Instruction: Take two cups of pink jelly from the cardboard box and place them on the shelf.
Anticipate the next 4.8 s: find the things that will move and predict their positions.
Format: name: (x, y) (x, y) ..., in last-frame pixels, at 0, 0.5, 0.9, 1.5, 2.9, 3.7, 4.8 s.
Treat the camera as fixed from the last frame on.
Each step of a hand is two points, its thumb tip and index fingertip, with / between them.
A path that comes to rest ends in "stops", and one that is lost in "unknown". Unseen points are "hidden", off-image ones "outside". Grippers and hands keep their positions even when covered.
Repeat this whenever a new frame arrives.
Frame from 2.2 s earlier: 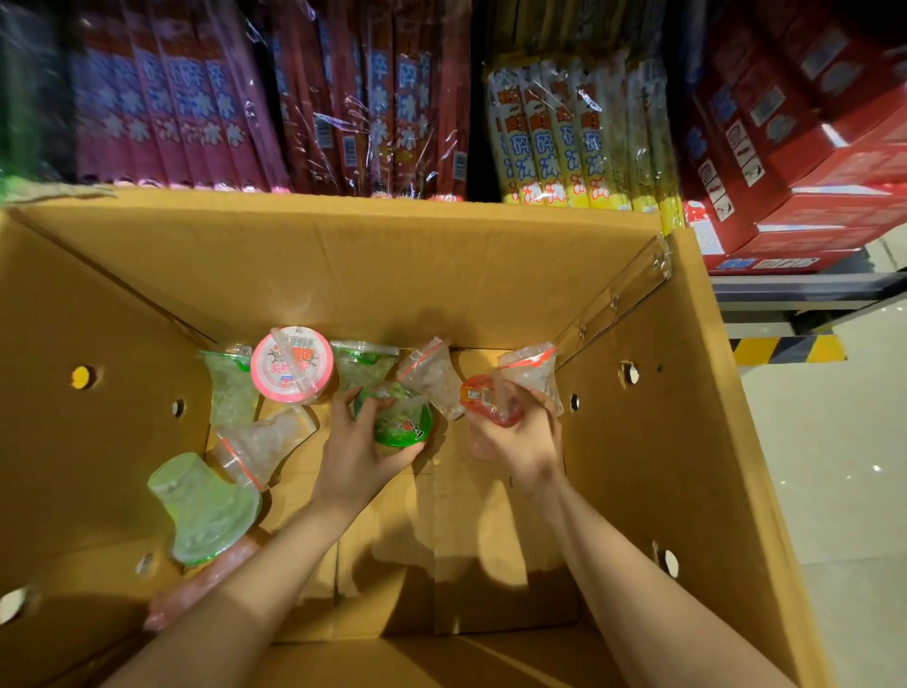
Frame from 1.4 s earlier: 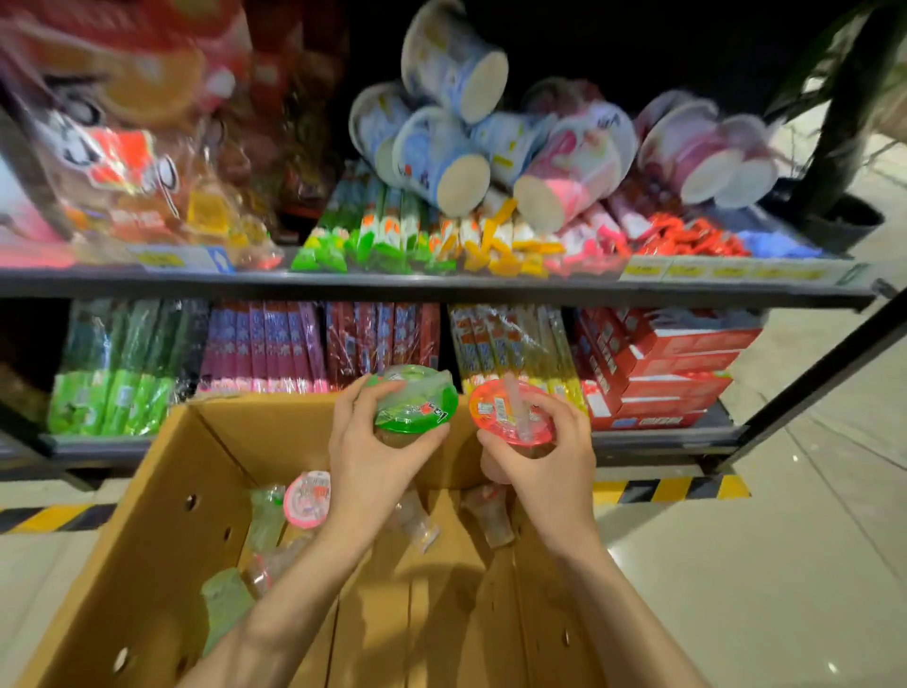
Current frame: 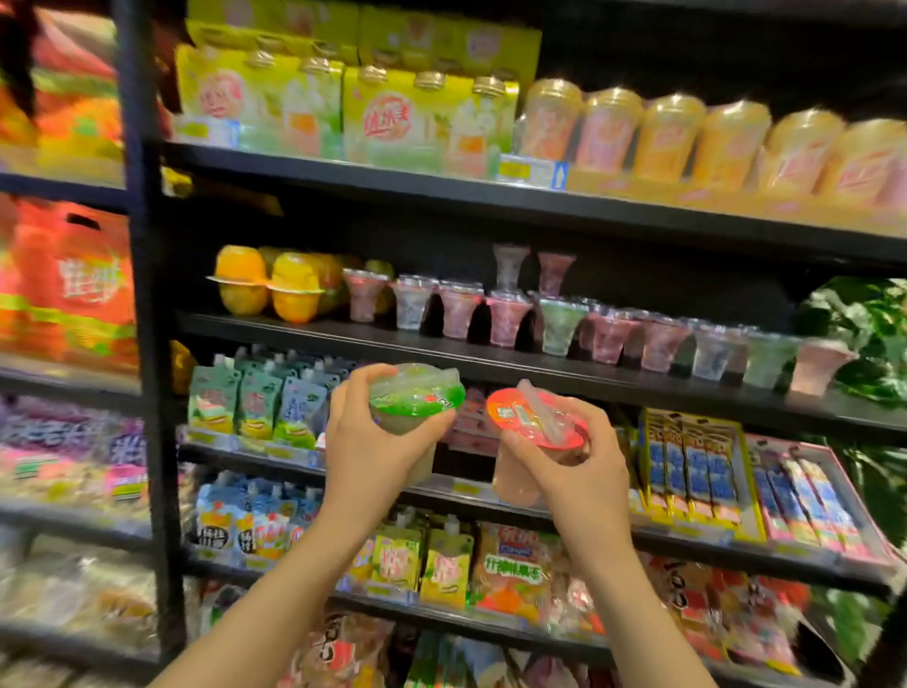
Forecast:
green jelly cup: (417, 411) (344, 304) (350, 293) (343, 306) (350, 301) (342, 302) (342, 302)
pink jelly cup with red lid: (531, 437) (429, 311) (407, 301) (404, 310) (394, 307) stops
left hand: (447, 406)/(399, 366) (368, 289)/(329, 264) (370, 283)/(336, 261) (345, 282)/(334, 263) (350, 292)/(335, 264) (352, 509)/(351, 486) outside
right hand: (501, 430)/(541, 395) (410, 298)/(448, 280) (388, 288)/(422, 275) (409, 289)/(422, 278) (399, 295)/(422, 275) (413, 480)/(421, 458) outside

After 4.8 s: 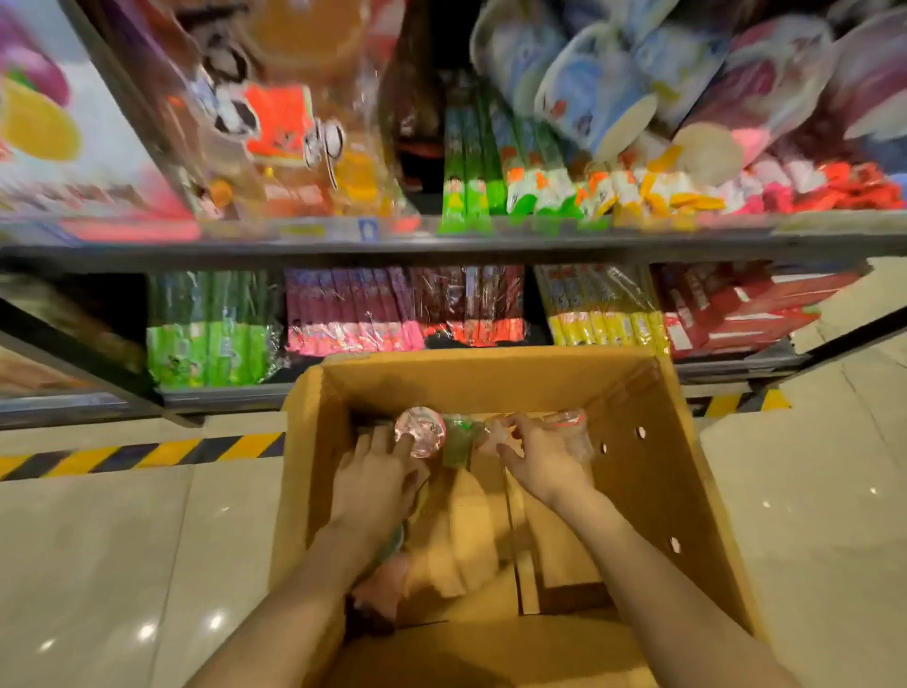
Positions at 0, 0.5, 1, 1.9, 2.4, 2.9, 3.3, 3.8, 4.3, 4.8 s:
pink jelly cup with pink lid: (419, 431) (422, 438) (426, 430) (422, 447) (398, 476) hidden hidden hidden hidden hidden
green jelly cup: (458, 440) (458, 440) (455, 437) (468, 433) (500, 418) hidden hidden hidden hidden hidden
left hand: (420, 468)/(409, 427) (432, 446)/(414, 411) (444, 455)/(419, 414) (450, 441)/(427, 405) (463, 412)/(441, 380) unknown
right hand: (499, 443)/(504, 423) (462, 417)/(464, 415) (447, 420)/(457, 415) (454, 428)/(474, 409) (494, 408)/(517, 380) unknown

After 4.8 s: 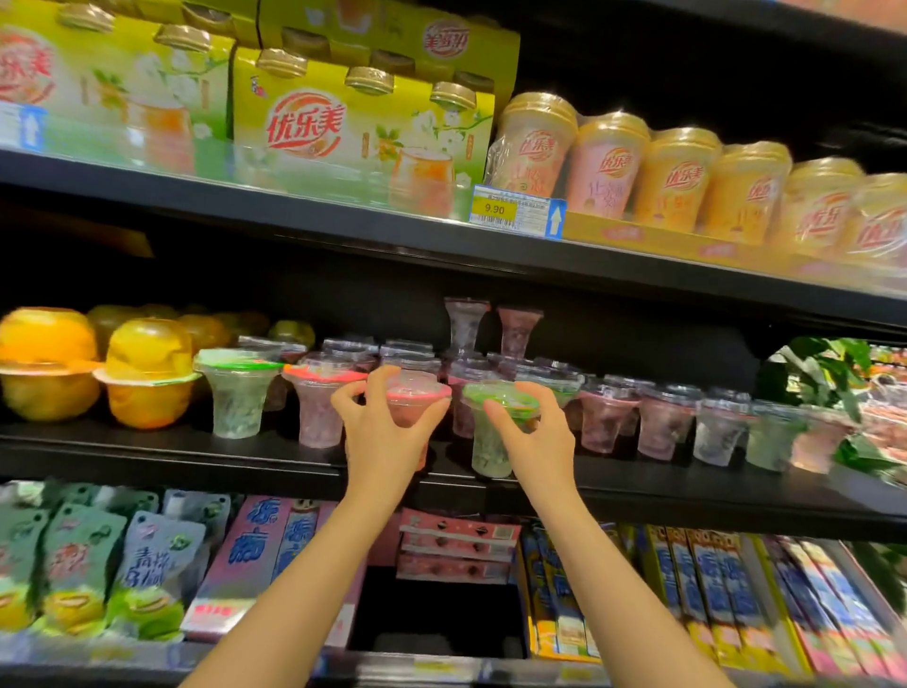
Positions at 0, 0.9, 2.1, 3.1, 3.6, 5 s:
left hand: (446, 400)/(400, 364) (439, 390)/(391, 356) outside outside outside outside
right hand: (486, 400)/(510, 380) (468, 395)/(494, 376) outside outside outside outside

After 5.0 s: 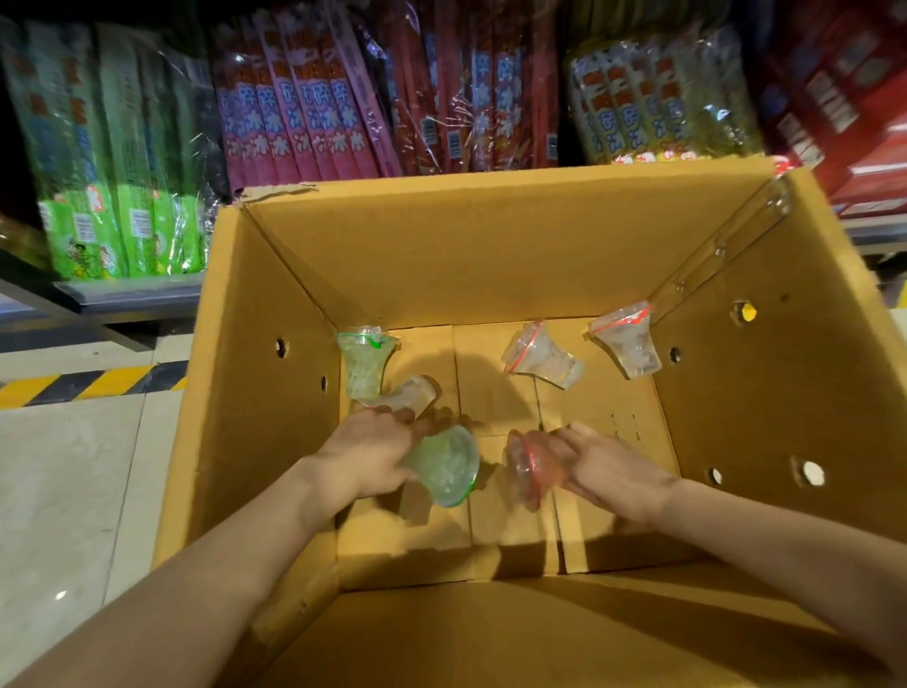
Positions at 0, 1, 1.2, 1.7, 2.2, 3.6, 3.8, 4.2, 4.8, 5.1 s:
green jelly cup: (441, 464) (500, 422) (500, 421) (493, 368) outside hidden hidden hidden hidden hidden
pink jelly cup with red lid: (537, 467) (574, 435) (574, 433) (606, 378) hidden hidden hidden hidden hidden hidden
left hand: (428, 461)/(438, 415) (522, 443)/(501, 391) (517, 441)/(500, 393) (522, 398)/(490, 352) (698, 24)/outside unknown
right hand: (553, 473)/(526, 425) (564, 464)/(564, 403) (564, 456)/(565, 400) (578, 403)/(603, 344) outside unknown

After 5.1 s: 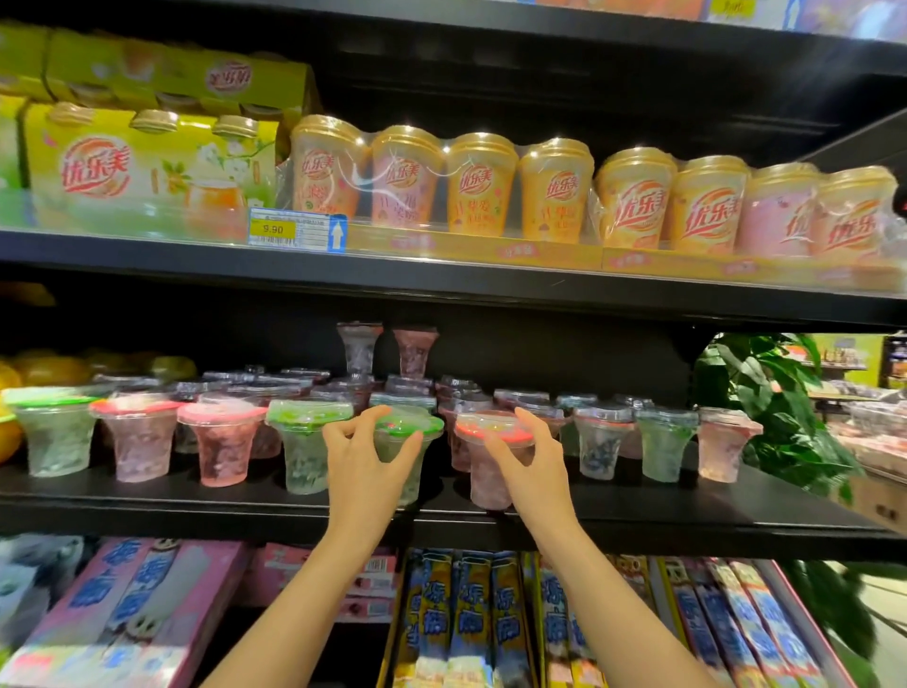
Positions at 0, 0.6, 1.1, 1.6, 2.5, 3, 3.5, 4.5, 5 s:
left hand: (417, 433)/(392, 402) (416, 428)/(388, 397) (373, 543)/(373, 491) outside outside outside outside outside outside
right hand: (486, 431)/(511, 402) (467, 426)/(501, 398) (479, 554)/(496, 509) outside outside outside outside outside outside

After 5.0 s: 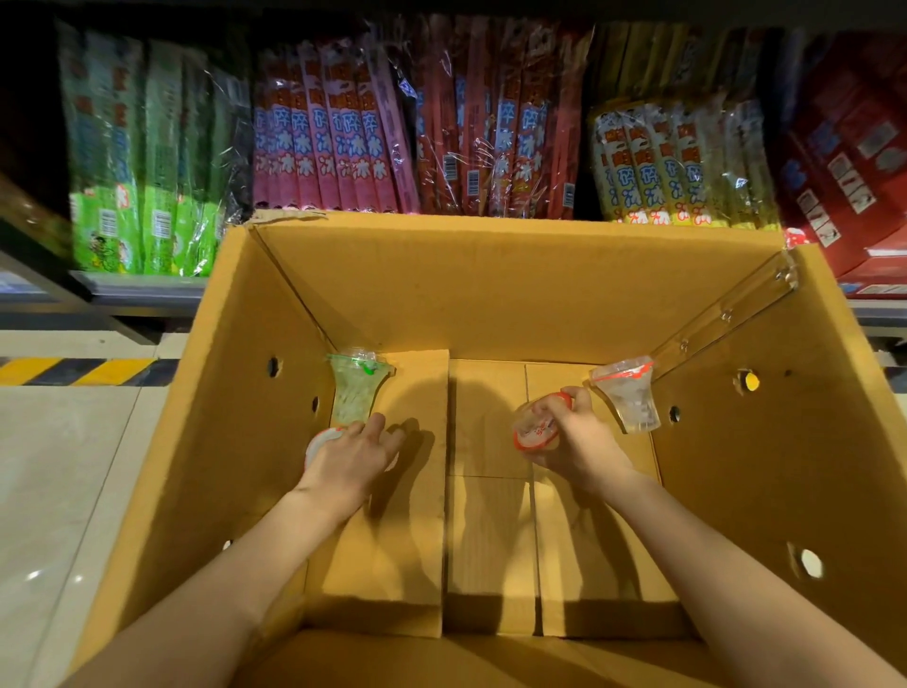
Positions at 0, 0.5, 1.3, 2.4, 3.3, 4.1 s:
pale jelly cup with red lid: (327, 448) (379, 467) (396, 467) (453, 421) (481, 322) hidden
pale jelly cup with red lid: (541, 423) (503, 435) (497, 438) (531, 413) (592, 328) hidden
left hand: (366, 457)/(398, 421) (358, 481)/(369, 415) (381, 499)/(388, 419) (478, 450)/(465, 398) (514, 372)/(485, 307) unknown
right hand: (527, 453)/(537, 405) (494, 456)/(489, 426) (489, 463)/(482, 419) (512, 445)/(528, 401) (567, 360)/(597, 295) unknown

